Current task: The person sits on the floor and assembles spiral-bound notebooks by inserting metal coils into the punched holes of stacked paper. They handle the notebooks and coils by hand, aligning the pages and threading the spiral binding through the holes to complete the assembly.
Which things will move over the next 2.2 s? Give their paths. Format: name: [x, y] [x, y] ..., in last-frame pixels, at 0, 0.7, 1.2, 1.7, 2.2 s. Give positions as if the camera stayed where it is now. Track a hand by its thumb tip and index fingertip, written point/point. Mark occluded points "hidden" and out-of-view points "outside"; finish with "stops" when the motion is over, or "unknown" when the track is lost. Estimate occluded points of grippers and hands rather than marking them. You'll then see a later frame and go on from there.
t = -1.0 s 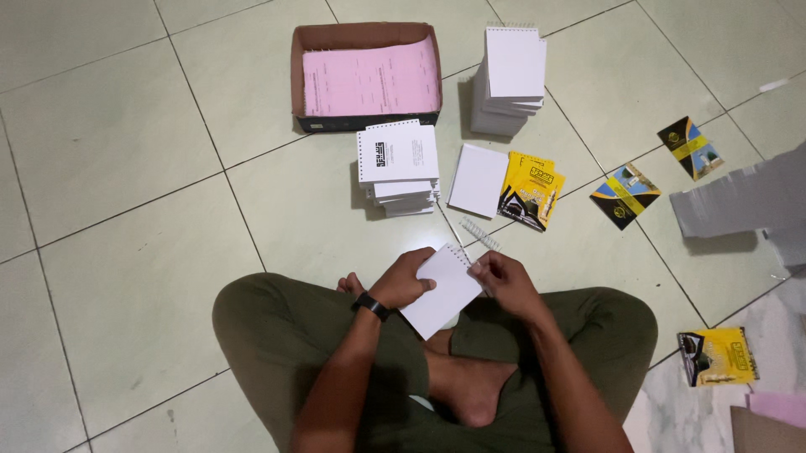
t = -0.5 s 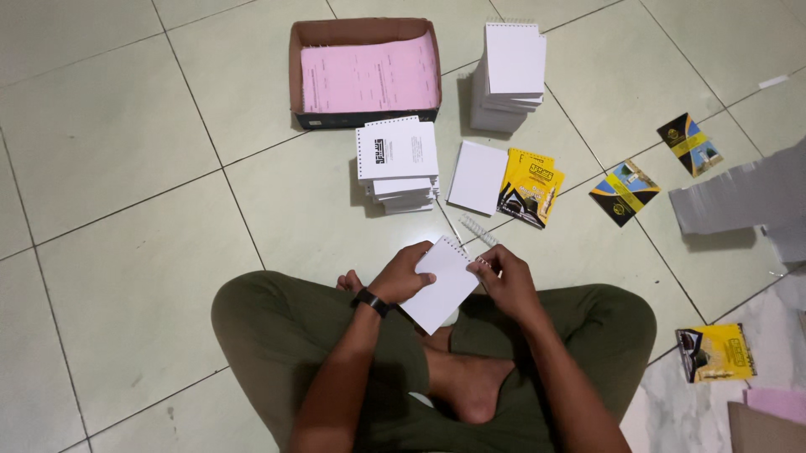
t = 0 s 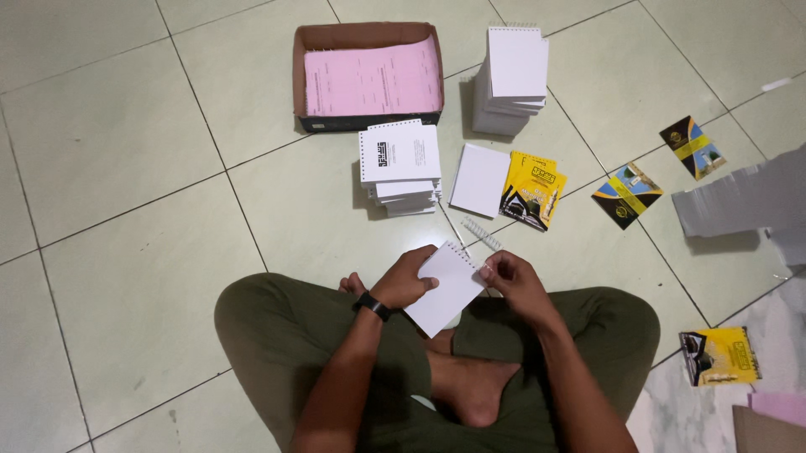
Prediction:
left hand: [441, 281]/[438, 248] [453, 289]/[451, 254] stops

